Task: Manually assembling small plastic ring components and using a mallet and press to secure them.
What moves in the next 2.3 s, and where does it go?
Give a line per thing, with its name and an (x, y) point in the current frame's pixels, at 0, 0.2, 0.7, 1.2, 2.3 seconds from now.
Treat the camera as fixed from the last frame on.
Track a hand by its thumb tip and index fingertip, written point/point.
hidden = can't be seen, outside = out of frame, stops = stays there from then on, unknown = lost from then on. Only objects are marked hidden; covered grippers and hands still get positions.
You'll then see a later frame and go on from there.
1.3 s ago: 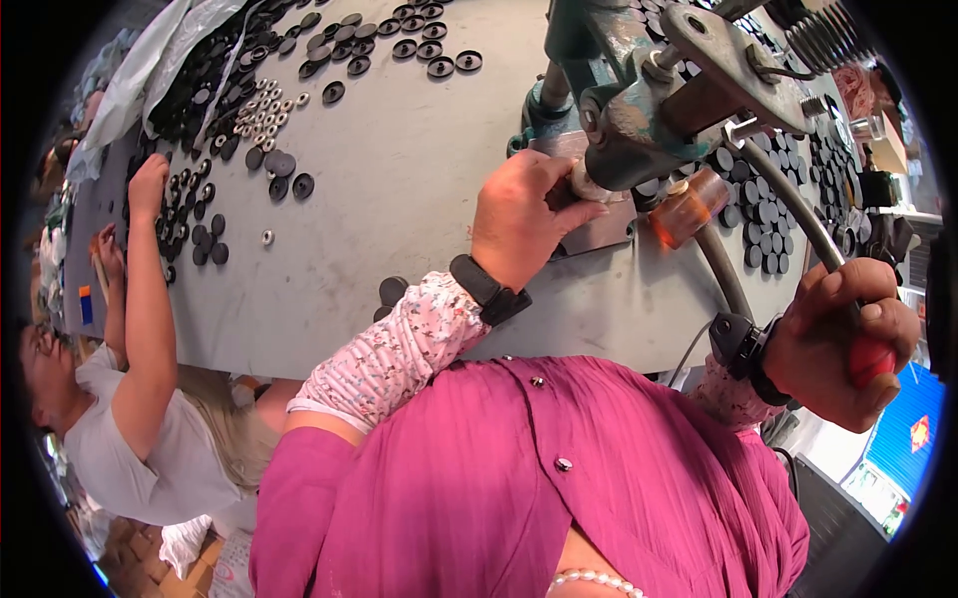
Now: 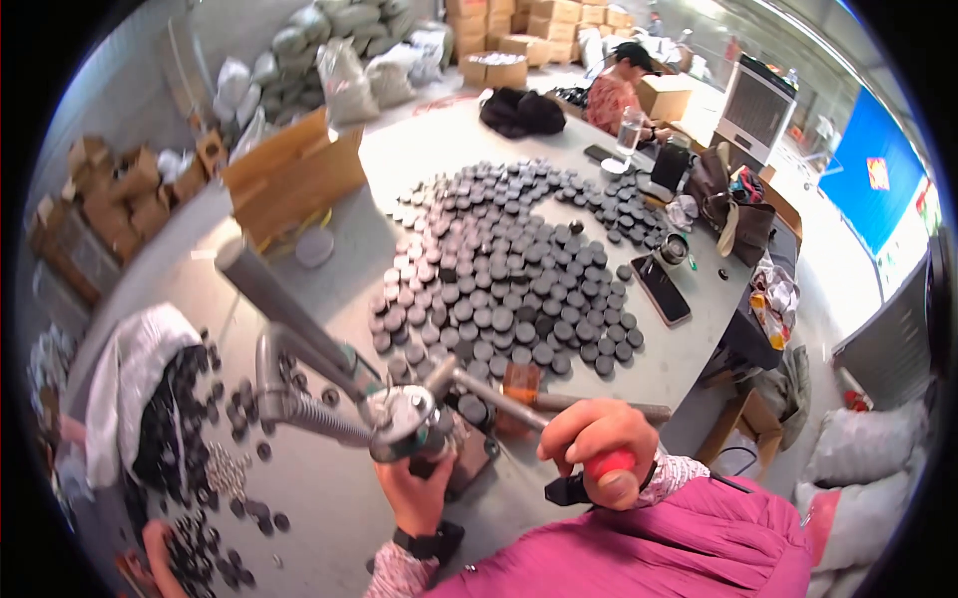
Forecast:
metal press lever with red ball knob: (606, 463) (610, 473) (588, 476) (513, 445) (521, 432)
left hand: (452, 458)/(424, 436) (457, 457)/(428, 440) (463, 478)/(402, 436) (460, 488)/(402, 450) (483, 520)/(443, 461)
right hand: (600, 486)/(571, 455) (599, 493)/(576, 467) (566, 480)/(564, 468) (488, 484)/(493, 449) (517, 495)/(505, 429)

